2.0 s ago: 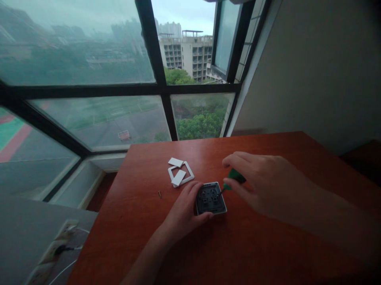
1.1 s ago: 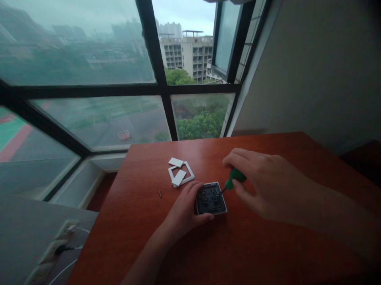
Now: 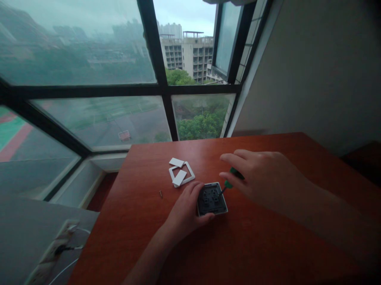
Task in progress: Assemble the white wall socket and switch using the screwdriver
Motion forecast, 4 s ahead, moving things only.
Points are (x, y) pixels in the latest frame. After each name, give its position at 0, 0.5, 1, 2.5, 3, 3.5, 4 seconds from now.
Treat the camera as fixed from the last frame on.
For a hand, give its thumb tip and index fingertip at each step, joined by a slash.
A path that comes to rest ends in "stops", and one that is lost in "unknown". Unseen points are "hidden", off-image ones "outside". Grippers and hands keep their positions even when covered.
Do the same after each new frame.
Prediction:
green-handled screwdriver: (230, 181) (232, 181) (231, 181) (222, 177) (226, 171) (225, 173) (223, 174)
small metal screw: (161, 194) (161, 194) (161, 194) hidden hidden (199, 196) hidden
left hand: (210, 217)/(208, 186) (210, 217)/(208, 186) (211, 218)/(207, 186) (166, 193)/(164, 186) (160, 195)/(162, 197) (194, 199)/(198, 198) (198, 198)/(201, 199)
right hand: (227, 172)/(225, 164) (227, 173)/(235, 169) (227, 173)/(235, 172) (230, 174)/(226, 174) (227, 176)/(225, 179) (225, 178)/(224, 180) (223, 179)/(223, 181)

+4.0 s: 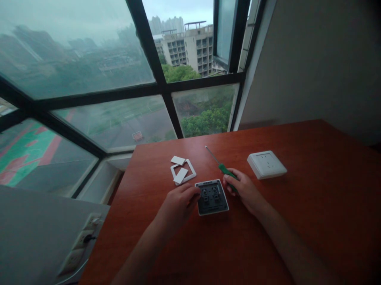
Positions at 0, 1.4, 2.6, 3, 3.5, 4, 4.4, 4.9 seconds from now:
green-handled screwdriver: (224, 171) (225, 171) (240, 175) (232, 191) (228, 191) (228, 190) (226, 191) (218, 190)
left hand: (198, 196)/(202, 196) (199, 198)/(202, 202) (208, 219)/(202, 183) stops
right hand: (224, 176)/(224, 178) (223, 176)/(223, 178) (254, 180)/(244, 168) (239, 188)/(238, 187) (234, 188)/(233, 188) (234, 186)/(233, 187) (233, 188)/(231, 189) (220, 187)/(223, 188)

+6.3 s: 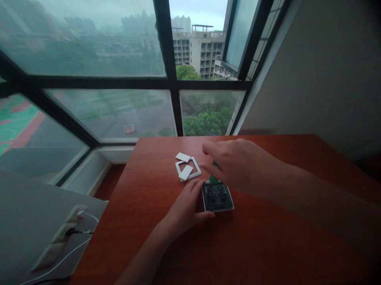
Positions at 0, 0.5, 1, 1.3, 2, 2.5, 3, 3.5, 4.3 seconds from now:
right hand: (208, 164)/(211, 163) (212, 171)/(210, 168) (210, 169)/(211, 167) (211, 170)/(210, 165) (214, 168)/(212, 163) (209, 169)/(212, 163) (217, 173)/(214, 168) (210, 175)/(209, 170) (210, 173)/(209, 168)

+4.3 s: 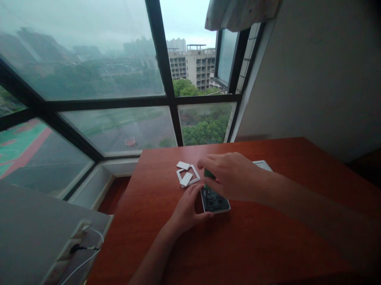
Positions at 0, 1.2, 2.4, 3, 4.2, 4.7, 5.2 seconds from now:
green-handled screwdriver: (207, 177) (209, 179) (213, 180) (214, 181) (210, 180) stops
right hand: (205, 176)/(205, 172) (203, 174)/(207, 171) (214, 175)/(212, 176) (216, 175)/(213, 176) (201, 168)/(212, 166) (213, 184)/(208, 184) (201, 175)/(207, 173)

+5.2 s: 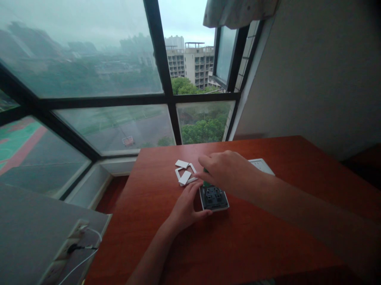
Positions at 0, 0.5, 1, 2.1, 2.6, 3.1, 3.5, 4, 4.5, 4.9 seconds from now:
green-handled screwdriver: (207, 179) (213, 178) (209, 177) (232, 173) (231, 175) (232, 177) (230, 178) (229, 179) (224, 179) (219, 182)
white rocker plate: (185, 177) (185, 177) (185, 177) (188, 175) (187, 172) (211, 186) (214, 188) (214, 190) (213, 191) (211, 193)
left hand: (210, 213)/(205, 184) (209, 213)/(205, 184) (209, 213)/(205, 184) (183, 178)/(178, 176) (183, 179)/(180, 178) (206, 192)/(204, 196) (206, 192)/(204, 197) (204, 196)/(204, 191) (204, 195)/(204, 185) (206, 193)/(204, 185)
right hand: (199, 174)/(205, 171) (216, 177)/(209, 172) (204, 179)/(208, 176) (236, 175)/(233, 174) (230, 180)/(230, 180) (228, 181)/(230, 181) (227, 182)/(227, 181) (226, 183)/(226, 181) (218, 189)/(222, 185) (213, 192)/(218, 186)

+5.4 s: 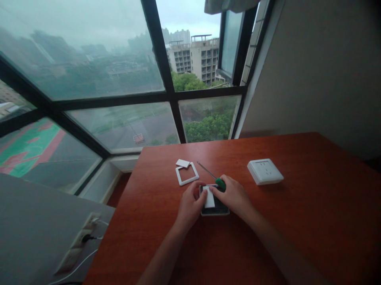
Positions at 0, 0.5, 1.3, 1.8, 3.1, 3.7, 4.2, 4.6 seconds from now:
green-handled screwdriver: (218, 181) (221, 183) (222, 183) (222, 183) (219, 191) (223, 184) (219, 183) (220, 182)
left hand: (207, 190)/(206, 187) (206, 193)/(208, 187) (209, 210)/(209, 187) (205, 193)/(205, 182) (208, 203)/(203, 184) (202, 197)/(200, 181) (204, 189)/(204, 187) (183, 169)/(186, 162)
right hand: (211, 187)/(219, 187) (215, 187)/(221, 189) (215, 188)/(221, 189) (215, 187)/(221, 189) (212, 201)/(219, 193) (216, 190)/(218, 187) (212, 188)/(220, 189) (214, 186)/(219, 190)

